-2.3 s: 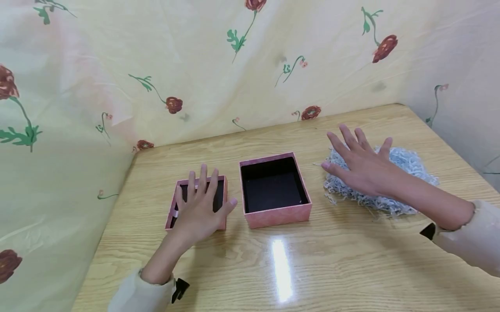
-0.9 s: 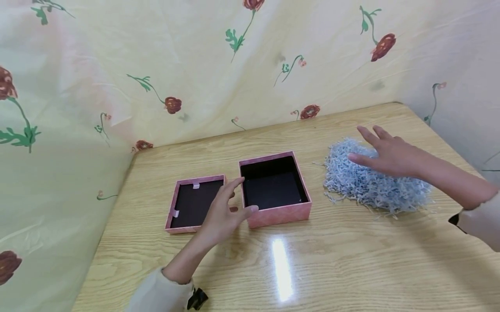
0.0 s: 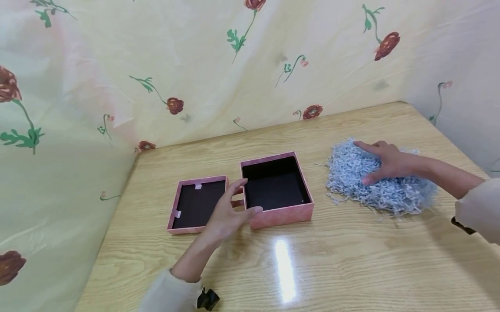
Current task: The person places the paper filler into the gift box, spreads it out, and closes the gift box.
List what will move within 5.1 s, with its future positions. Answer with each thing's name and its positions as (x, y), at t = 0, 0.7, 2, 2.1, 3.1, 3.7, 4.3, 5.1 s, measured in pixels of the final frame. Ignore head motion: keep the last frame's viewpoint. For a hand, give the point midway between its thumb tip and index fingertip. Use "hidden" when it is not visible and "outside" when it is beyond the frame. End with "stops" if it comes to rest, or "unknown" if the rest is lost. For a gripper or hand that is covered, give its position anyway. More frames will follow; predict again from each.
light blue shredded paper filler: (378, 180) (376, 182) (382, 179) (382, 178) (397, 158) (396, 144) (394, 131) (369, 127)
right hand: (368, 160) (368, 169) (374, 159) (375, 157) (387, 131) (388, 114) (389, 103) (361, 101)

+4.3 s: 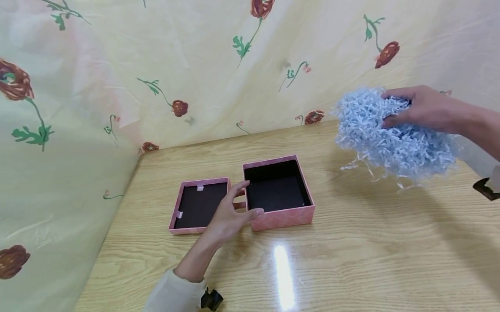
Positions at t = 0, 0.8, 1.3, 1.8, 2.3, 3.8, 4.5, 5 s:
light blue shredded paper filler: (393, 134) (370, 130) (353, 134) (334, 136) (317, 140) (278, 153) (275, 163) (273, 172)
right hand: (389, 108) (362, 106) (342, 109) (322, 114) (306, 119) (271, 132) (267, 144) (264, 155)

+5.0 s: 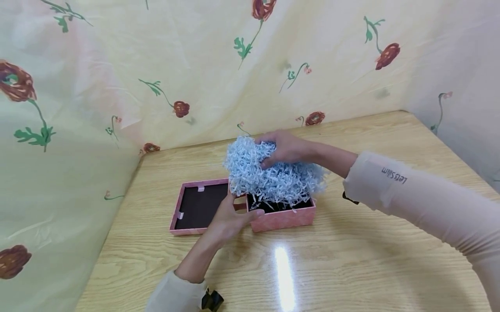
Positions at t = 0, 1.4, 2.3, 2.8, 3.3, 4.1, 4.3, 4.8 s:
light blue shredded paper filler: (273, 172) (271, 182) (271, 183) (268, 184) (265, 185) (267, 186) (267, 186) (271, 188)
right hand: (265, 155) (264, 174) (264, 170) (263, 165) (263, 183) (275, 191) (278, 194) (279, 187)

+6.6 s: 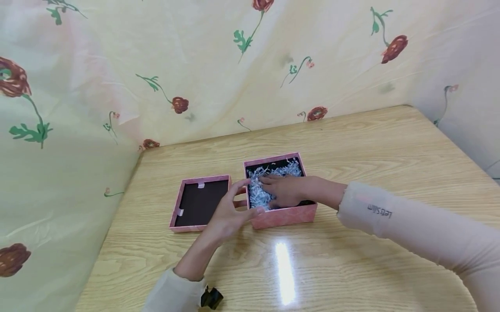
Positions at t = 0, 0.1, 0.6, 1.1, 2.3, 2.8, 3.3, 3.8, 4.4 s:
light blue shredded paper filler: (271, 184) (271, 184) (274, 197) stops
left hand: (264, 193) (264, 193) (265, 194) (263, 194) (217, 192) (195, 186) (184, 192) (188, 209) (190, 208)
right hand: (270, 195) (270, 195) (271, 186) (269, 170) (241, 173) (224, 190) (216, 211) (226, 214) (226, 218)

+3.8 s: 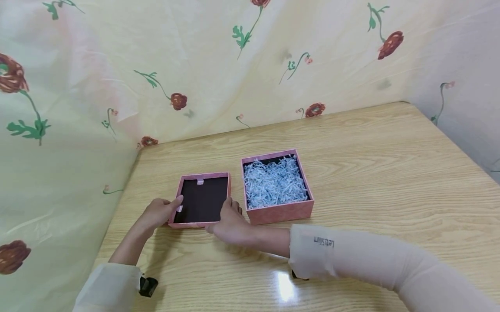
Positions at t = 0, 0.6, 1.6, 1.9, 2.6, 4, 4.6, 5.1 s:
pink gift box lid with ribbon: (202, 200) (202, 200) (191, 191) (187, 187) (193, 172) (266, 152) (268, 145) (273, 156)
left hand: (188, 205) (190, 204) (175, 193) (169, 189) (175, 179) (248, 168) (244, 164) (239, 162)
right hand: (226, 210) (226, 214) (213, 206) (209, 203) (220, 194) (305, 163) (318, 147) (316, 149)

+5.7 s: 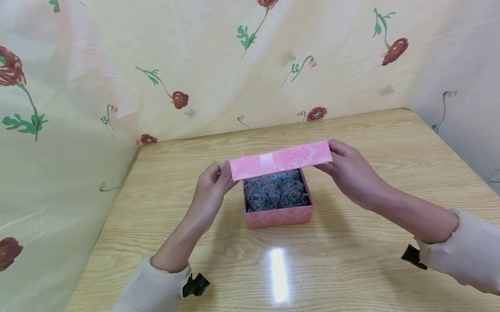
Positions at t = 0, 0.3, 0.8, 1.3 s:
pink gift box lid with ribbon: (280, 161) (281, 166) (281, 168) (279, 173)
left hand: (240, 169) (245, 170) (250, 174) (252, 181)
right hand: (320, 150) (321, 153) (322, 156) (320, 167)

